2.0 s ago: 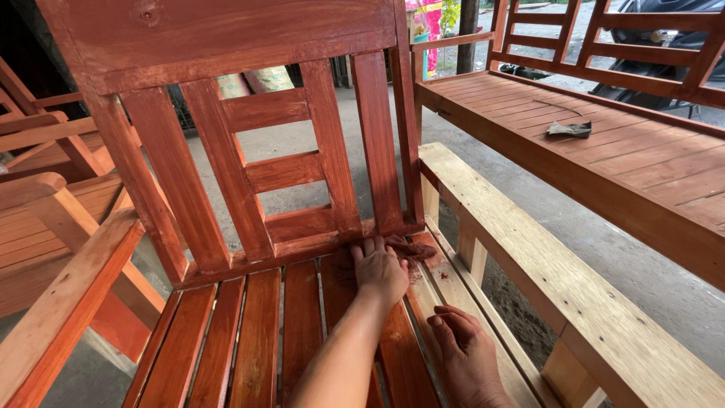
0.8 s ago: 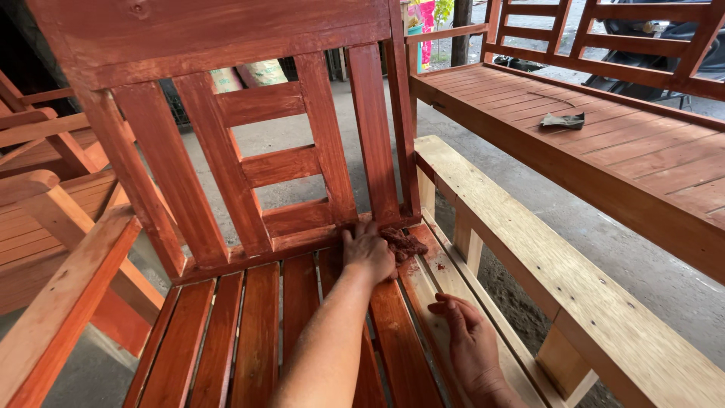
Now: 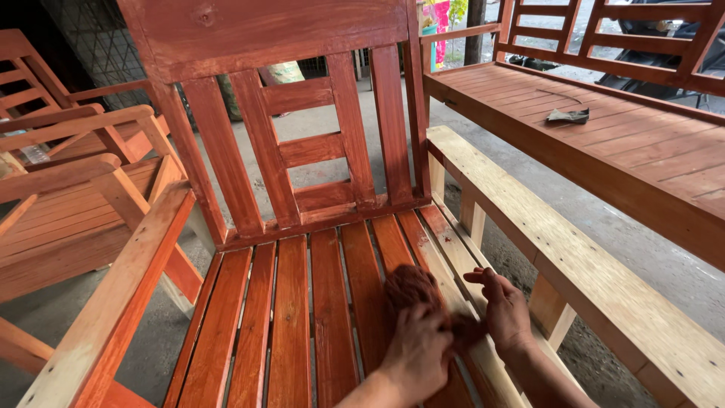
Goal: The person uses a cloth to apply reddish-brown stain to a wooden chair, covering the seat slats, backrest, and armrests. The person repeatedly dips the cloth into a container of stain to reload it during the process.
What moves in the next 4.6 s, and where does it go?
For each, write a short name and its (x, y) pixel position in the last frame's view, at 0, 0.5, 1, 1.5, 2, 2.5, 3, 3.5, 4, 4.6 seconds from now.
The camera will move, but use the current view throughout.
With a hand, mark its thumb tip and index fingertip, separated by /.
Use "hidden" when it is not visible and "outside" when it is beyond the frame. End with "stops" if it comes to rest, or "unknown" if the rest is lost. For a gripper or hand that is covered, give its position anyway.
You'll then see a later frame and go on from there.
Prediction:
reddish-brown staining cloth: (421, 299) (421, 257) (385, 241) (417, 294) (447, 326) (450, 324) (450, 309) (455, 304) (456, 315) (453, 313)
left hand: (440, 357)/(440, 351) (411, 260)/(419, 266) (411, 262)/(415, 261) (433, 354)/(442, 351) (453, 386)/(458, 381) outside (468, 385)/(470, 383) (463, 358)/(469, 360) outside outside
right hand: (491, 270)/(468, 277) (499, 285)/(477, 290) (495, 284)/(474, 286) (493, 271)/(470, 274) (487, 270)/(465, 275) (490, 270)/(466, 277) (490, 267)/(468, 274) (492, 267)/(472, 274) (490, 266)/(470, 272) (486, 263)/(468, 269)

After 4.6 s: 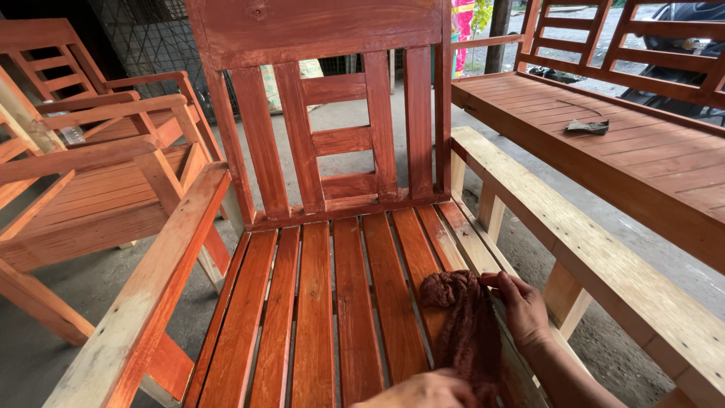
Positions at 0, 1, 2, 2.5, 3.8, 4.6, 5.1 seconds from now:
reddish-brown staining cloth: (467, 320) (386, 337) (464, 306) (432, 312) (459, 353) (425, 333) (467, 321)
left hand: outside (463, 314)/(453, 298) (465, 254)/(465, 257) (481, 311)/(490, 317) (546, 401)/(544, 396) (489, 305)/(494, 307) (507, 350)/(513, 358)
right hand: (503, 271)/(483, 277) (514, 272)/(491, 276) (521, 273)/(496, 275) (539, 270)/(507, 270) (516, 267)/(491, 278) (531, 249)/(495, 252) (543, 238)/(495, 250)

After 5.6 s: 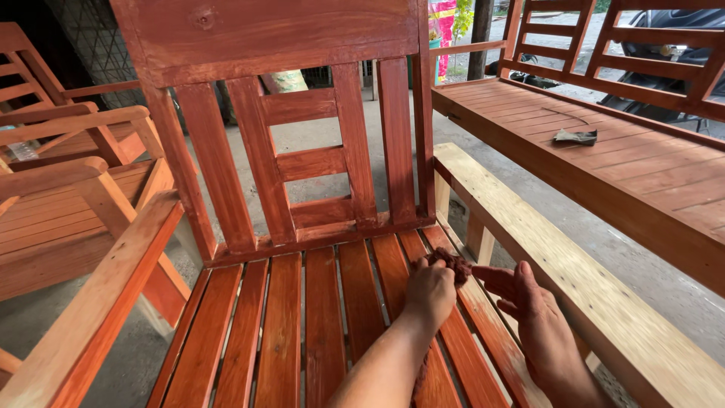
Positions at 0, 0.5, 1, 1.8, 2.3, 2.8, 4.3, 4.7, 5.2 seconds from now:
reddish-brown staining cloth: (449, 270) (430, 242) (420, 304) (426, 299) (402, 325) (396, 314) (431, 286) (418, 322) (436, 305)
left hand: (452, 279)/(445, 284) (424, 244)/(427, 247) (459, 340)/(453, 345) (425, 253)/(419, 253) (463, 322)/(458, 315) (444, 303)/(435, 307) (455, 270)/(452, 268) (503, 336)/(488, 319) (449, 260)/(456, 246)
right hand: (526, 261)/(478, 271) (521, 278)/(473, 290) (521, 266)/(472, 282) (520, 282)/(469, 299) (531, 271)/(478, 283) (533, 280)/(482, 295) (517, 291)/(465, 307) (520, 291)/(471, 309) (528, 301)/(473, 322)

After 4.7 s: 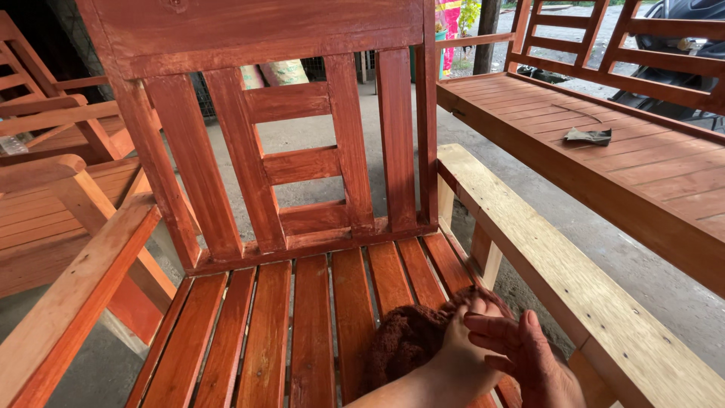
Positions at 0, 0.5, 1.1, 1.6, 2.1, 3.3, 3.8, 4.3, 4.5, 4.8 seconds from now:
reddish-brown staining cloth: (421, 329) (441, 310) (418, 290) (427, 325) (425, 325) (427, 319) (427, 317) (420, 325) stops
left hand: (512, 345)/(495, 327) (454, 264)/(461, 248) (478, 278)/(463, 247) (502, 237)/(503, 216) (534, 238)/(501, 205) (503, 232)/(487, 203) (485, 219)/(481, 208) (486, 224)/(482, 211) (493, 202)/(492, 189) (494, 200)/(476, 191)
right hand: (533, 302)/(479, 318) (539, 310)/(479, 330) (527, 323)/(473, 335) (524, 316)/(471, 329) (528, 308)/(476, 315) (586, 370)/(535, 315) (580, 297)/(535, 285) (599, 276)/(544, 283) stops

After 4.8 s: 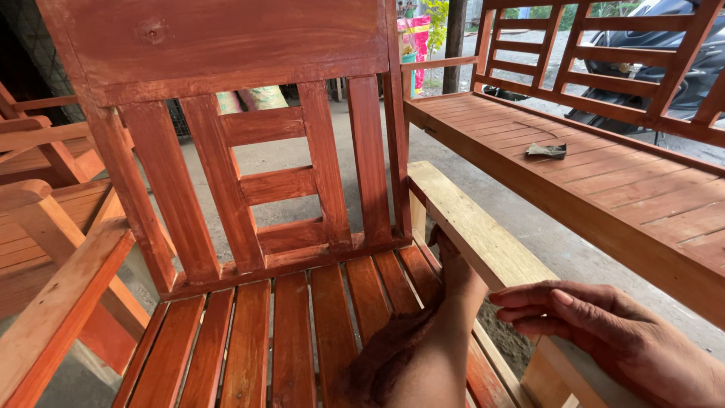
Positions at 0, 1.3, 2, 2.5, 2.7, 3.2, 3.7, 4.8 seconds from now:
reddish-brown staining cloth: (399, 340) (414, 198) (456, 278) (435, 252) (402, 285) (431, 309) (455, 338) (466, 356)
left hand: (462, 216)/(446, 207) (415, 192)/(415, 173) (446, 209)/(435, 192) (428, 184)/(430, 186) (443, 200)/(441, 190) (500, 271)/(487, 237) (531, 309)/(525, 280) (544, 328)/(536, 296)
right hand: (553, 281)/(507, 293) (549, 280)/(510, 300) (546, 278)/(506, 298) (563, 271)/(520, 293) (561, 256)/(518, 268) (537, 230)/(506, 229) (517, 224)/(499, 218) (524, 215)/(496, 222)

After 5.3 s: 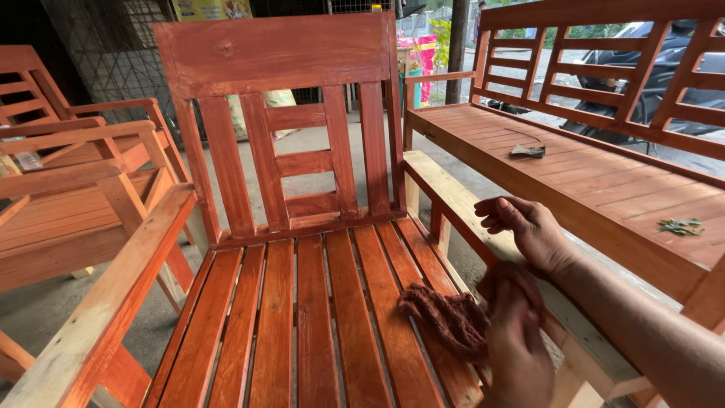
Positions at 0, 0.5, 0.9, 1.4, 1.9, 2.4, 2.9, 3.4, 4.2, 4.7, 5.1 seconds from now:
reddish-brown staining cloth: (459, 314) (469, 318) (490, 327) (491, 337) (492, 339) (481, 335) (488, 339) (458, 324) (449, 325) (458, 327) (449, 327)
left hand: (534, 309)/(535, 282) (543, 336)/(544, 302) (565, 377)/(570, 335) (576, 382)/(577, 341) (573, 393)/(586, 354) (569, 380)/(583, 345) (600, 399)/(581, 342) (520, 296)/(529, 255) (511, 255)/(496, 243) (502, 246)/(517, 232) (512, 263)/(475, 249)
right hand: (498, 198)/(480, 208) (516, 203)/(487, 221) (532, 201)/(496, 220) (527, 194)/(493, 214) (527, 193)/(494, 215) (528, 193)/(496, 215) (527, 194)/(496, 218) (531, 198)/(497, 221) (531, 208)/(497, 229) stops

